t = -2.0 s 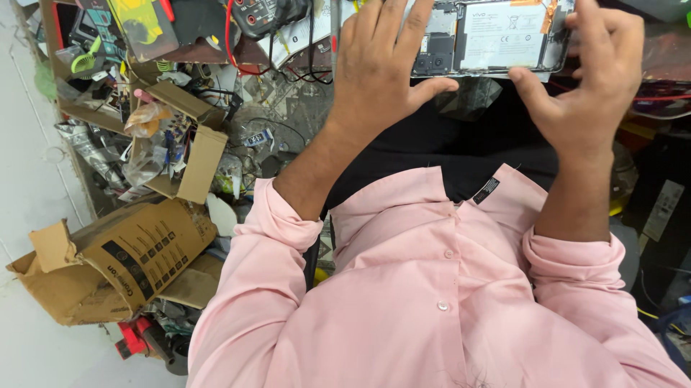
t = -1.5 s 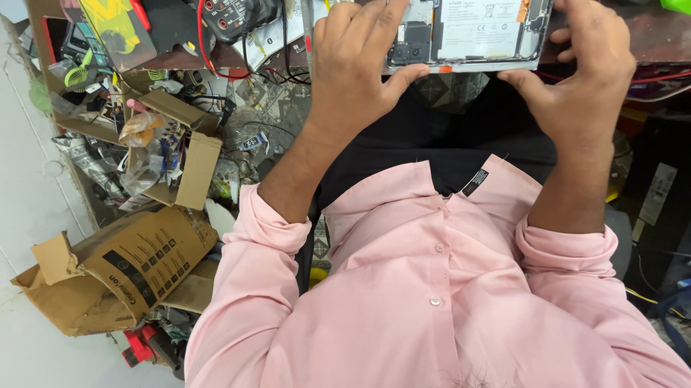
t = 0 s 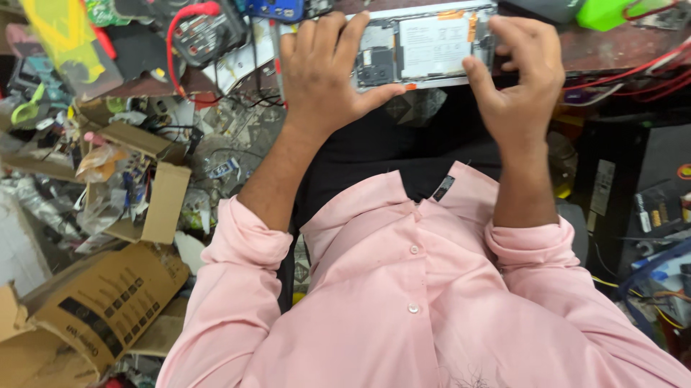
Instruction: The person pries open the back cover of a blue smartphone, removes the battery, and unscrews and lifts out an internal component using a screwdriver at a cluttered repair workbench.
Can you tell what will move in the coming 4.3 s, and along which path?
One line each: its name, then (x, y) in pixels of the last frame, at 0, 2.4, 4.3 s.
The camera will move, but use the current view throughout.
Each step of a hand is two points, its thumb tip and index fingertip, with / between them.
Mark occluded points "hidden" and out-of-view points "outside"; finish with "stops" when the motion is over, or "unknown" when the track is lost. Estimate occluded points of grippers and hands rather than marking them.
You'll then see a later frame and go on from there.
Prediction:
left hand: (403, 93)/(360, 13) (415, 103)/(376, 41) (398, 38)/(386, 22)
right hand: (468, 59)/(490, 26) (585, 3)/(556, 17) (385, 21)/outside

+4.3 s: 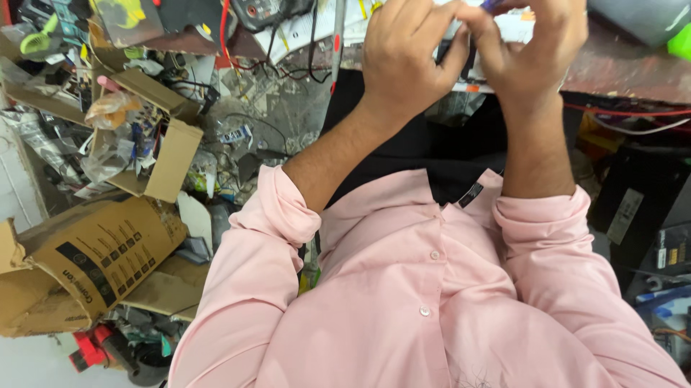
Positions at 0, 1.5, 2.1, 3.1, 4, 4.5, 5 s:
opened smartphone with exposed battery: (480, 45) (477, 41) (473, 43) (480, 47) (505, 47) stops
purple precision screwdriver: (489, 5) outside (500, 0) outside outside outside outside
left hand: (467, 32)/(459, 12) (455, 32)/(461, 7) (431, 33)/(452, 13) (417, 39)/(432, 30) (421, 41)/(430, 39) (425, 42)/(431, 37) (420, 45)/(430, 40)
right hand: (457, 10)/outside outside outside outside outside (441, 2)/outside outside

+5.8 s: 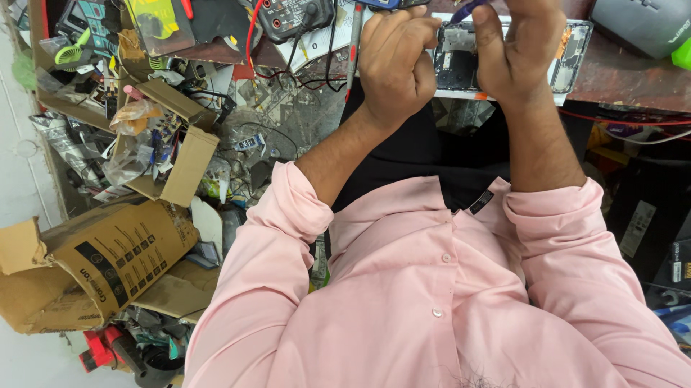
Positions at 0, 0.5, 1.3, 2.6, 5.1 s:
opened smartphone with exposed battery: (512, 56) (512, 57) (512, 56) (495, 56) (508, 51)
left hand: (414, 45)/(432, 34) (417, 45)/(433, 30) (421, 41)/(438, 20) (442, 31)/(443, 22) unknown
right hand: (465, 21)/outside (464, 18)/outside (472, 14)/outside outside unknown

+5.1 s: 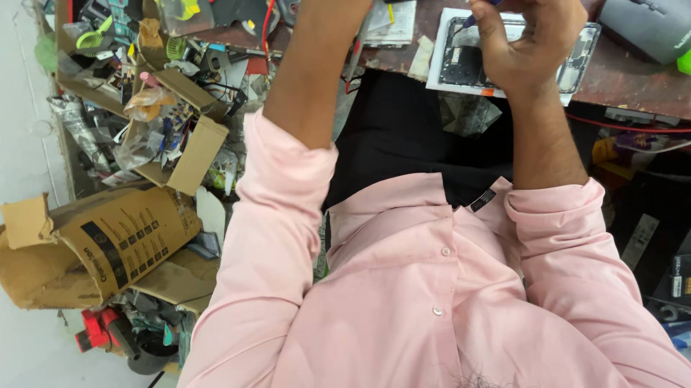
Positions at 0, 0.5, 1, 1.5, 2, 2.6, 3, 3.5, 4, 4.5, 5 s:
purple precision screwdriver: hidden (484, 14) (487, 12) (485, 8) (475, 25) (489, 17) (498, 6) (488, 9) (494, 16) (479, 34) (474, 43)

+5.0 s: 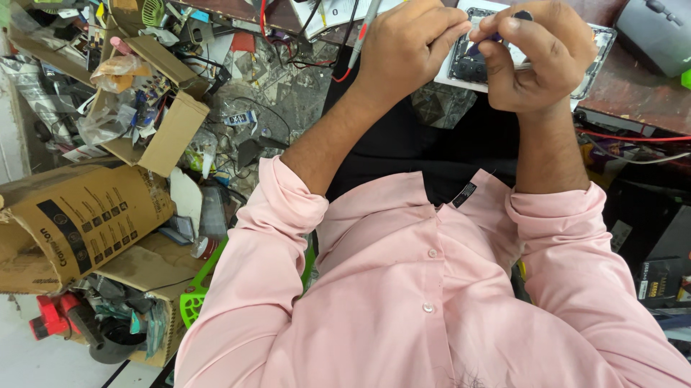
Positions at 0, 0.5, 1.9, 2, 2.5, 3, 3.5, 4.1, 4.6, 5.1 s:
opened smartphone with exposed battery: (529, 52) (525, 52) (533, 33) stops
purple precision screwdriver: (493, 37) (502, 40) (487, 28) (488, 28) (486, 32) (495, 19) (501, 21) (517, 13) (518, 13) (512, 28)
left hand: (464, 26)/(459, 17) (467, 19)/(457, 17) (459, 56)/(455, 43) (460, 56)/(455, 44) (457, 59)/(452, 46) (459, 58)/(452, 46) (454, 54)/(451, 43) (457, 50)/(453, 41) (460, 38)/(454, 34) (466, 35)/(455, 35)
right hand: (478, 38)/(501, 14) (474, 39)/(523, 19) (462, 45)/(497, 23) (466, 43)/(500, 19) (479, 35)/(507, 16) (486, 25)/outside (486, 25)/outside (506, 20)/outside (504, 16)/outside (491, 40)/(527, 5)

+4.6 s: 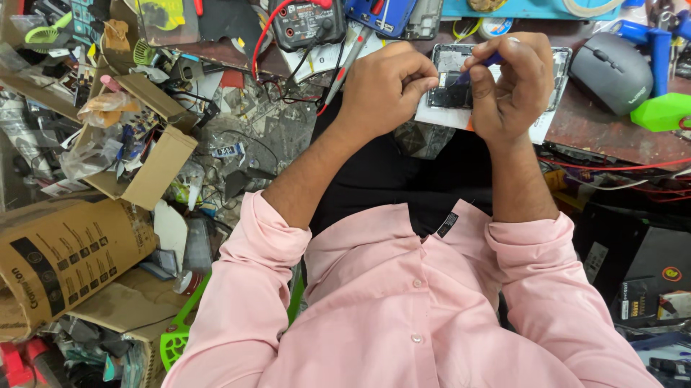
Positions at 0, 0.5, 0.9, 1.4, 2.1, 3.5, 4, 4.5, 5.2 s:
purple precision screwdriver: (485, 61) (481, 75) (479, 67) (483, 74) (479, 68) (478, 79) (472, 82) (463, 96) (469, 89)
left hand: (436, 81)/(430, 78) (441, 79)/(431, 78) (449, 95)/(429, 89) (452, 92)/(435, 81) (450, 87)/(437, 77) (445, 78)/(440, 71) stops
right hand: (473, 64)/(507, 39) (463, 84)/(492, 56) (466, 91)/(504, 53) (459, 88)/(505, 57) (470, 74)/(510, 48) (476, 93)/(491, 44) (463, 93)/(486, 61) (455, 106)/(474, 94) (457, 107)/(482, 83)

